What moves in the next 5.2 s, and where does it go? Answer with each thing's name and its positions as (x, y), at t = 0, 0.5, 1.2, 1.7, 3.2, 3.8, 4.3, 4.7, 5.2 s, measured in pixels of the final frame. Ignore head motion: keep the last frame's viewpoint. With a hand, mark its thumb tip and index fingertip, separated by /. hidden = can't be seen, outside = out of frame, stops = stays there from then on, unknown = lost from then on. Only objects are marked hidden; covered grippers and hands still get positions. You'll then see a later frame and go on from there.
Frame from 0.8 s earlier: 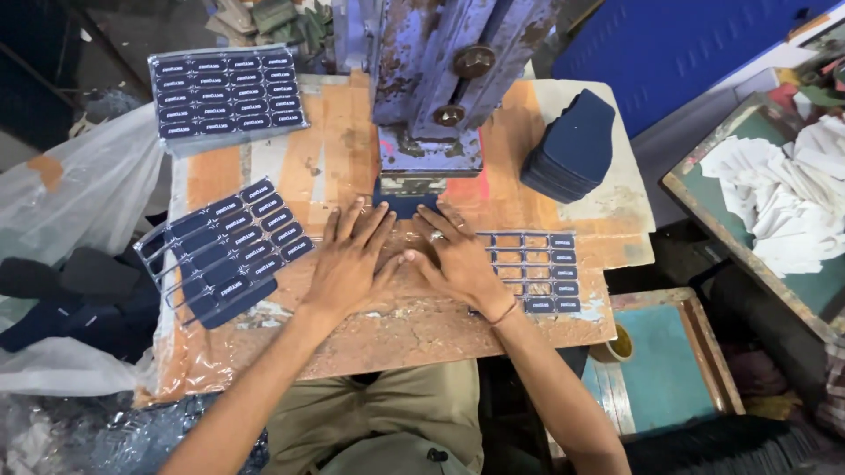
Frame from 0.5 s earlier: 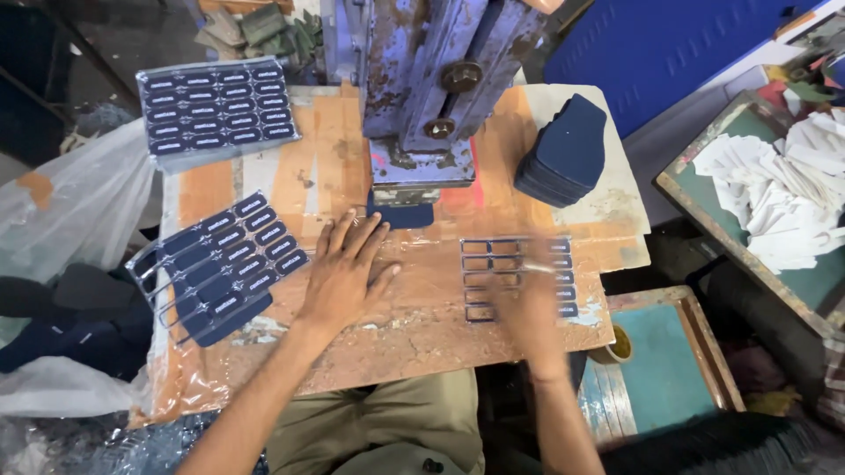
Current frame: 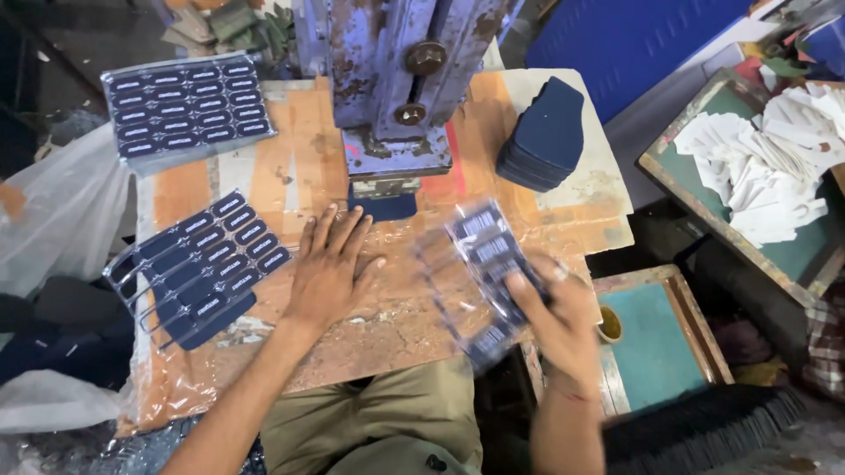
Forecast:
partly used navy label sheet with empty cut-out grid: (475, 282) (352, 200) (340, 172) (338, 172) (341, 178) stops
left hand: (378, 263)/(364, 220) (385, 260)/(367, 217) (383, 258)/(365, 219) (383, 257)/(363, 218) (294, 322)/(306, 307) (325, 324)/(304, 307) (243, 351)/(269, 324) (233, 387)/(257, 350) (365, 364)/(369, 330)
right hand: (502, 278)/(495, 266) (426, 190)/(425, 184) (425, 187)/(426, 193) (423, 188)/(425, 191) (489, 296)/(476, 296) (431, 318)/(431, 294) (307, 346)/(320, 315) (290, 366)/(300, 343) (390, 344)/(401, 324)

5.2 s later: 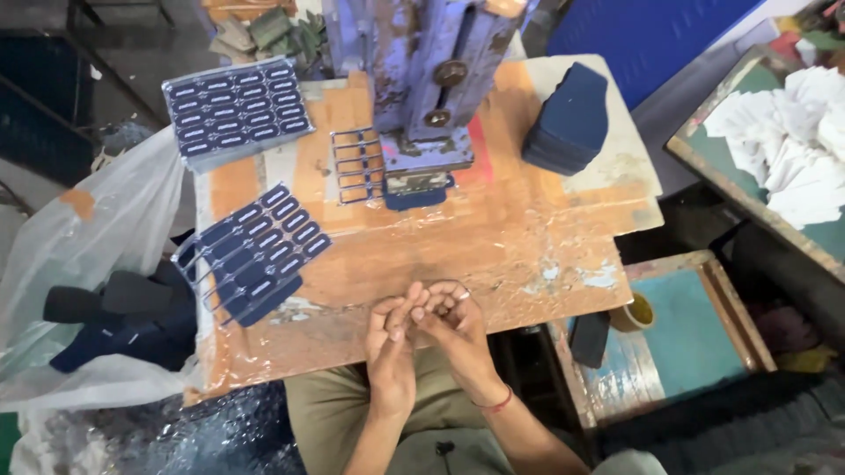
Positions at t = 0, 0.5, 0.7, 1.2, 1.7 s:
left hand: (395, 330)/(398, 302) (468, 327)/(464, 299) (478, 322)/(475, 296) (463, 324)/(461, 301) (447, 326)/(447, 301)
right hand: (417, 313)/(427, 295) (480, 302)/(486, 287) (489, 299)/(497, 289) (477, 304)/(487, 294) (463, 302)/(469, 292)

